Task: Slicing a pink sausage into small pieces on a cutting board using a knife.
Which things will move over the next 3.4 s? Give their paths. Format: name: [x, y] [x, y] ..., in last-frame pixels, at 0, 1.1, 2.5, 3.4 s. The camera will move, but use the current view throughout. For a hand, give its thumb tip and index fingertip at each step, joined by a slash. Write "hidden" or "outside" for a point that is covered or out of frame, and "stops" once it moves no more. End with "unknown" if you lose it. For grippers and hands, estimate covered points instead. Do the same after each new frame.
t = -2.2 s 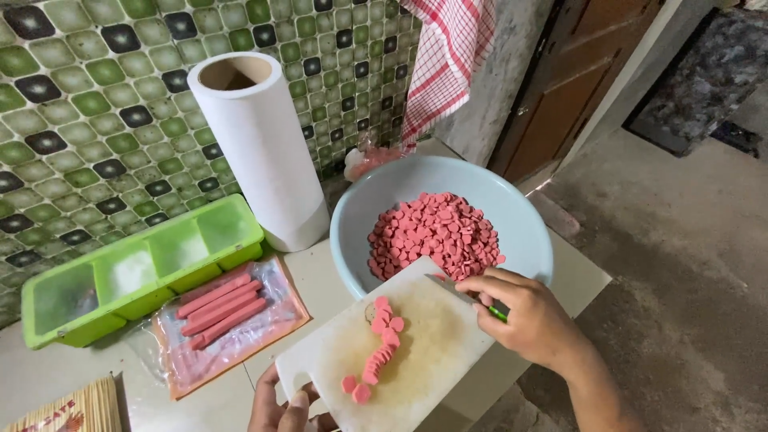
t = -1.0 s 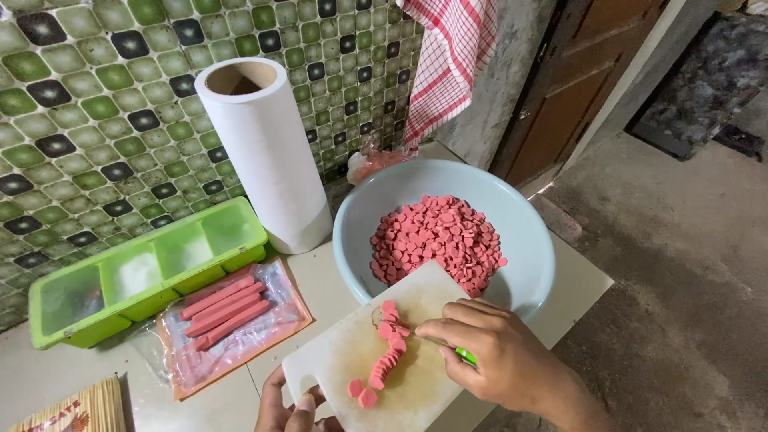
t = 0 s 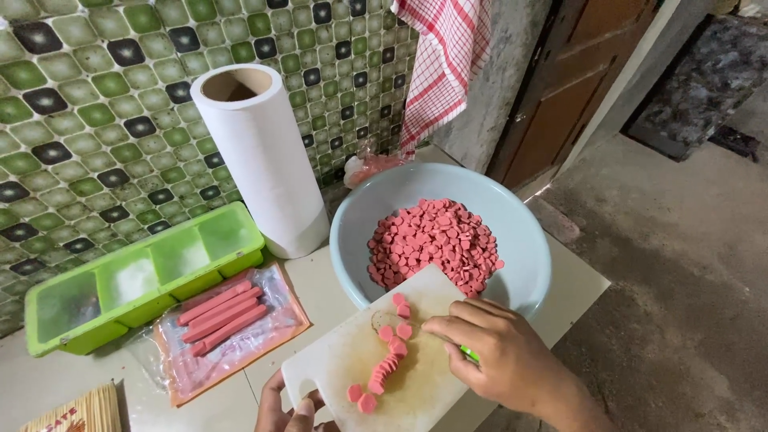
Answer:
green-handled knife: [446, 341] [468, 308] [438, 328] [466, 300]
right hand: [452, 341]/[424, 326] [476, 314]/[453, 299] [447, 335]/[425, 319] [472, 308]/[449, 291]

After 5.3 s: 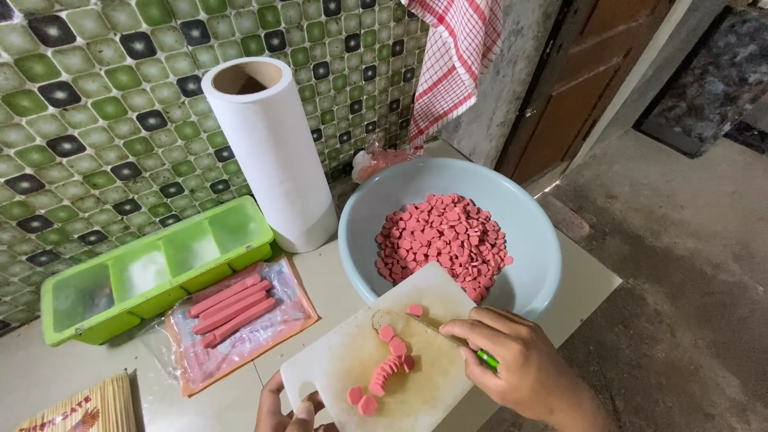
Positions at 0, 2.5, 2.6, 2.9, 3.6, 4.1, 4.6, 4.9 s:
green-handled knife: [458, 342] [454, 387] [456, 379] [459, 372] [469, 349] [473, 328] [479, 313] [486, 298]
right hand: [467, 345]/[442, 329] [474, 386]/[441, 381] [468, 380]/[442, 374] [467, 372]/[443, 363] [478, 352]/[451, 339] [484, 335]/[458, 318] [489, 319]/[464, 301] [497, 307]/[476, 287]

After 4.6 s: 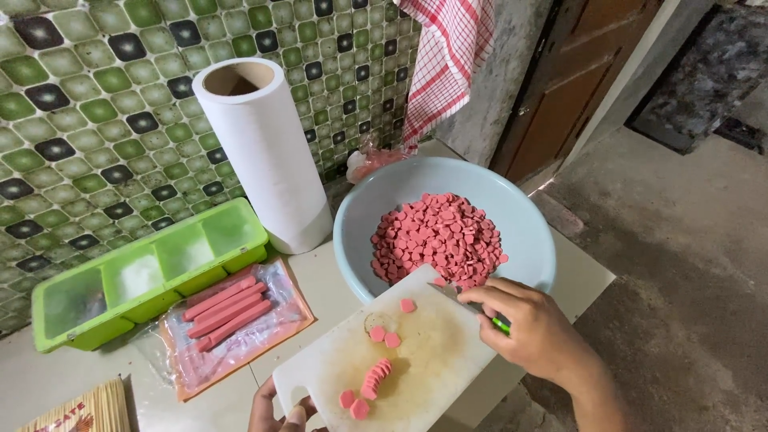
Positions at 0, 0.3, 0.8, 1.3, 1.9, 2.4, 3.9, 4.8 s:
green-handled knife: [475, 311] [482, 296] [453, 356] [464, 365] [442, 366] [451, 346] [474, 294] [439, 391]
bunch of pink sausage slices: [374, 376] [375, 376] [377, 374] [378, 376] [380, 378] [376, 384] [370, 387] [367, 390]
right hand: [486, 316]/[461, 299] [493, 304]/[472, 285] [463, 361]/[437, 338] [474, 370]/[461, 354] [458, 376]/[445, 365] [464, 349]/[449, 337] [482, 305]/[473, 283] [447, 400]/[436, 377]

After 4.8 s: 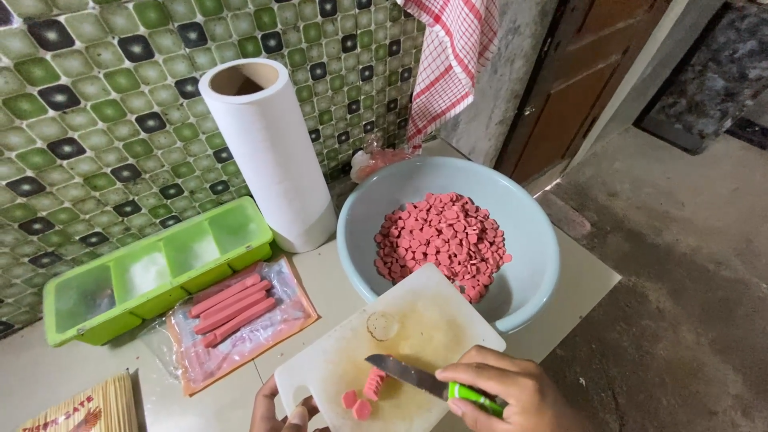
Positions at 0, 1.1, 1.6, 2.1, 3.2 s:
green-handled knife: [442, 389] [458, 366] [469, 352] [488, 319] [470, 387]
bunch of pink sausage slices: [370, 388] [374, 377] stops
right hand: [449, 399]/[438, 375] [464, 373]/[453, 359] [480, 358]/[469, 344] [494, 328]/[485, 310] [478, 393]/[469, 379]

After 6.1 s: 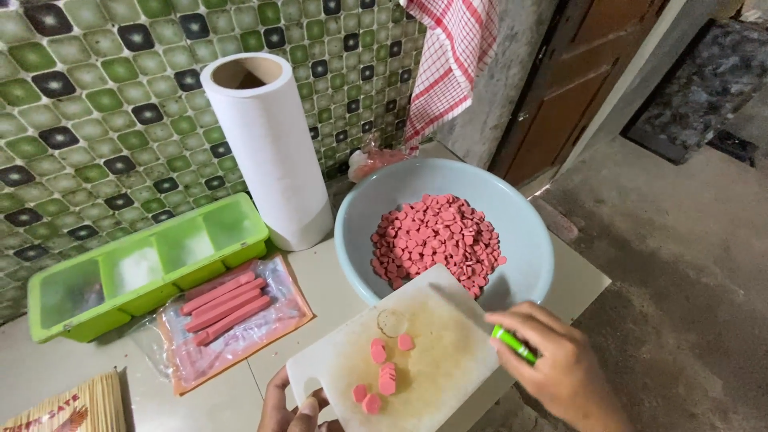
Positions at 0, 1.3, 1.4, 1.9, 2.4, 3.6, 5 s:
green-handled knife: [487, 326] [464, 356] [465, 351] [478, 327] [486, 313] [468, 351] [453, 357]
right hand: [494, 347]/[489, 319] [472, 364]/[461, 351] [474, 359]/[463, 347] [485, 338]/[475, 320] [493, 323]/[483, 304] [475, 362]/[465, 343] [460, 361]/[449, 353]

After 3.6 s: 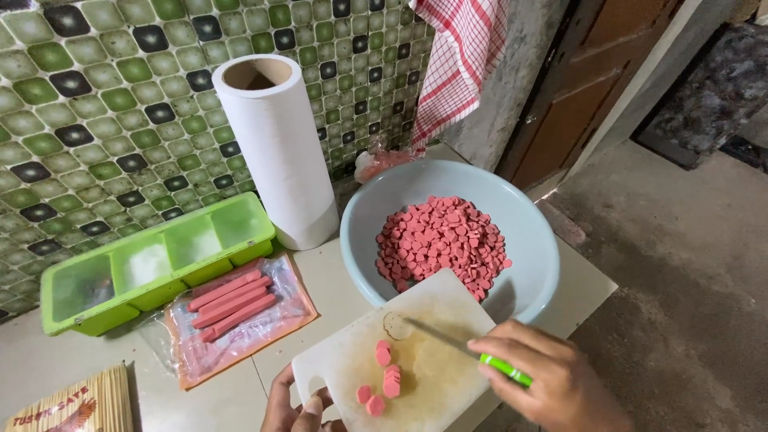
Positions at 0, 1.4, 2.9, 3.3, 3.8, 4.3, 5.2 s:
white plastic cutting board: [407, 359] [408, 359] [412, 350] [413, 347] [418, 349] [417, 346] [407, 348]
green-handled knife: [474, 354] [459, 360] [468, 397] [462, 422] [451, 413] [460, 391] [472, 344]
bunch of pink sausage slices: [383, 379] [386, 384] [391, 376] [393, 371] [399, 367] [408, 353] [427, 310]
left hand: [314, 394]/[309, 365] [317, 397]/[311, 365] [322, 387]/[317, 351] [325, 383]/[323, 351] [332, 381]/[327, 350] [330, 381]/[324, 350] [318, 387]/[314, 352]
right hand: [481, 366]/[471, 346] [465, 364]/[455, 355] [471, 406]/[465, 393] [466, 419]/[461, 419] [463, 411]/[452, 407] [473, 396]/[459, 387] [482, 352]/[472, 336]

